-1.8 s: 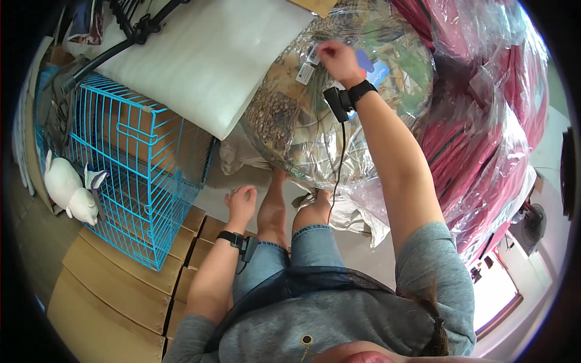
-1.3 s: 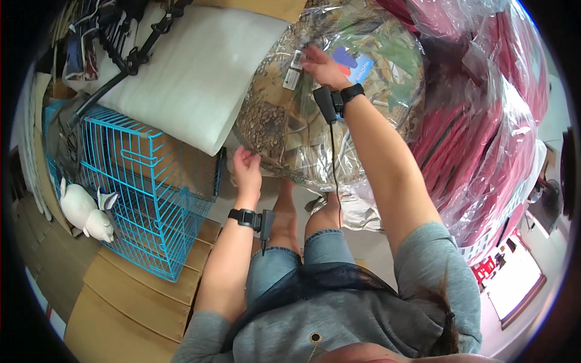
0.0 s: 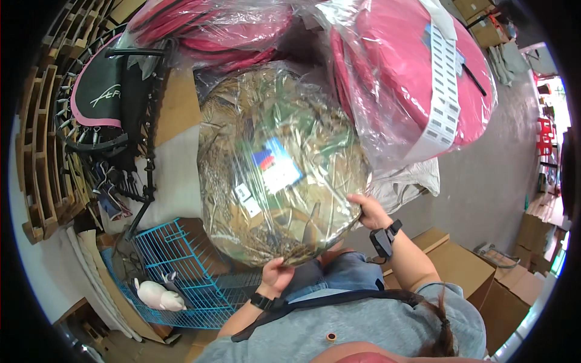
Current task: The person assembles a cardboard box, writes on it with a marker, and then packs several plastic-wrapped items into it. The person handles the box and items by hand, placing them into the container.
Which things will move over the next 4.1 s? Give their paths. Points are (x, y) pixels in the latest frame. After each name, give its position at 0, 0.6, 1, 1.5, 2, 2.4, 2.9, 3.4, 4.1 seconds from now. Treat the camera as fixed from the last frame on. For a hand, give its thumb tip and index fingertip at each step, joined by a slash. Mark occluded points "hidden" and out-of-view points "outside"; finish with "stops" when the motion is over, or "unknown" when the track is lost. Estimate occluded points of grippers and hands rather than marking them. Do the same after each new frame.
plastic-wrapped round camouflage item: (283, 180) (378, 268) (462, 298) (484, 333) (459, 332) (448, 319) (440, 292) (467, 301) hidden
left hand: (279, 258)/(286, 246) (339, 317)/(346, 301) (420, 292)/(420, 275) (439, 213)/(434, 206) (447, 202)/(439, 196) (456, 214)/(447, 205) (434, 233)/(427, 226) (365, 273)/(360, 267) (290, 275)/(285, 265)
right hand: (348, 197)/(344, 192) (416, 278)/(407, 268) (461, 307)/(462, 301) outside (460, 343)/(458, 343) (444, 330)/(442, 326) (429, 314)/(426, 313) (456, 295)/(457, 290) (459, 215)/(457, 206)

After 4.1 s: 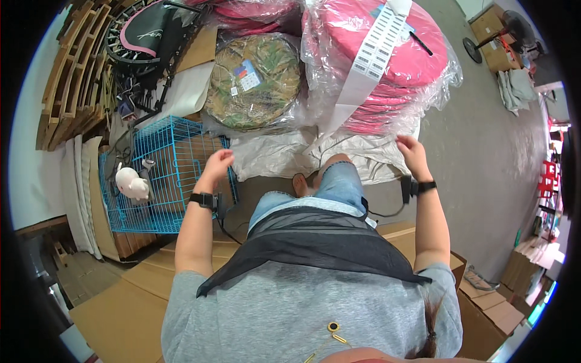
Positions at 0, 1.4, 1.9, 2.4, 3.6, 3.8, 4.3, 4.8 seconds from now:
small white barcode sticker: hidden hidden hidden (275, 65) (239, 88) stops
long white strip of barcode labels: (374, 56) (378, 40) (376, 36) (368, 48) stops
left hand: (233, 158)/(233, 152) (371, 67)/(370, 65) (353, 52)/(352, 52) (269, 78)/(267, 72) (230, 141)/(231, 142) (231, 140)/(231, 141) (232, 139)/(233, 139) (228, 131)/(223, 133)
right hand: (398, 145)/(397, 139) (371, 81)/(371, 78) (365, 67)/(364, 66) (283, 66)/(282, 70) (240, 88)/(239, 85) stops

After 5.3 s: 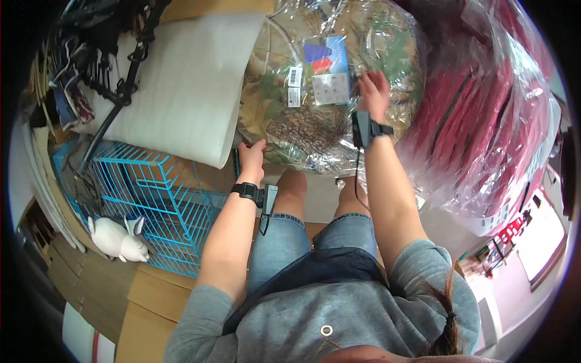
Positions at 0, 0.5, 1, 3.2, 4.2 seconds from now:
plastic-wrapped round camouflage item: (330, 86) (340, 79) (363, 164) (373, 320) (393, 319)
left hand: (263, 141)/(253, 139) (268, 136)/(273, 135) (270, 216)/(282, 204) (430, 255)/(426, 244) (316, 288)/(314, 283)
right hand: (365, 81)/(379, 72) (377, 144)/(370, 143) (381, 199)/(376, 189) (366, 323)/(368, 320) (398, 297)/(402, 292)

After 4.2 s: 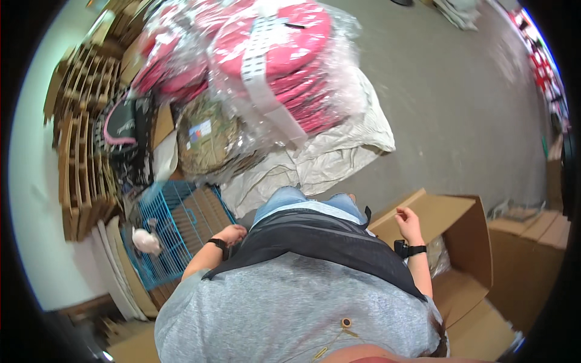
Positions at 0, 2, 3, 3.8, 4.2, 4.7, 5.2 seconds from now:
small white barcode sticker: hidden hidden (197, 75) (188, 127) (187, 137) stops
long white strip of barcode labels: (256, 71) (263, 48) (258, 54) stops
left hand: (246, 231)/(247, 230) (256, 81)/(255, 78) (205, 79)/(204, 77) (195, 158)/(193, 155) (206, 178)/(205, 176) stops
right hand: (397, 217)/(398, 209) (262, 83)/(262, 81) (217, 76)/(217, 79) (195, 129)/(198, 126) (194, 138)/(196, 134) (195, 139)/(196, 136) (196, 133)/(197, 127)

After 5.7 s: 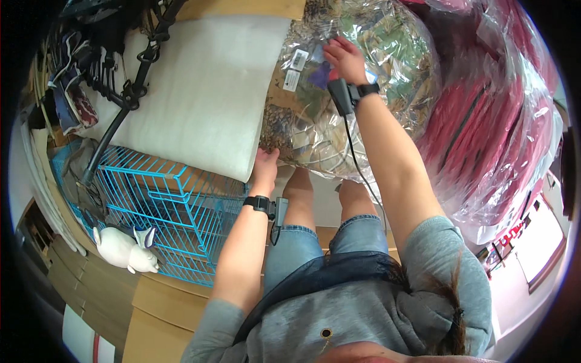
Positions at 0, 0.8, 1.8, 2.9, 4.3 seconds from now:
plastic-wrapped round camouflage item: (347, 89) (370, 131) (391, 324) (379, 331) hidden
left hand: (276, 150)/(262, 142) (300, 216)/(309, 208) (379, 343)/(380, 332) (462, 268)/(460, 259) (321, 282)/(317, 273)
right hand: (331, 49)/(334, 41) (404, 188)/(397, 181) (376, 330)/(381, 322) (370, 336)/(371, 334) (426, 297)/(430, 291)

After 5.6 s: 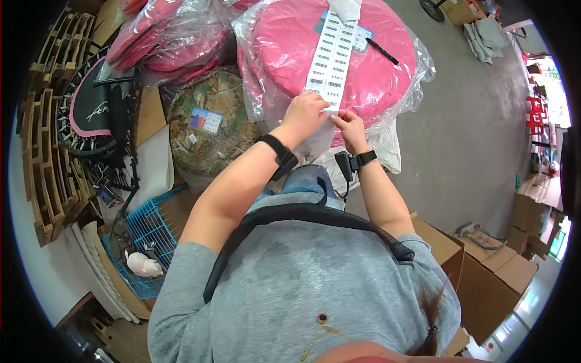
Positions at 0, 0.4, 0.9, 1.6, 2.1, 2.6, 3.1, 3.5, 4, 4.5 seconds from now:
small white barcode sticker: hidden hidden (323, 85) (242, 101) (209, 111) (191, 128) stops
left hand: (324, 113)/(325, 106) (333, 106)/(332, 103) (325, 83)/(323, 82) (253, 117)/(250, 113) (198, 187)/(196, 185) (218, 205)/(216, 203) (217, 202)/(215, 199) (213, 194)/(212, 192) (205, 174)/(201, 177) (204, 168)/(203, 171)
right hand: (332, 117)/(332, 112) (332, 110)/(332, 107) (342, 105)/(343, 100) (260, 106)/(259, 108) (205, 130)/(209, 126) (194, 127)/(192, 121) (196, 128)/(191, 120) (191, 122)/(192, 120) (191, 126)/(189, 124) (233, 110)/(237, 107)

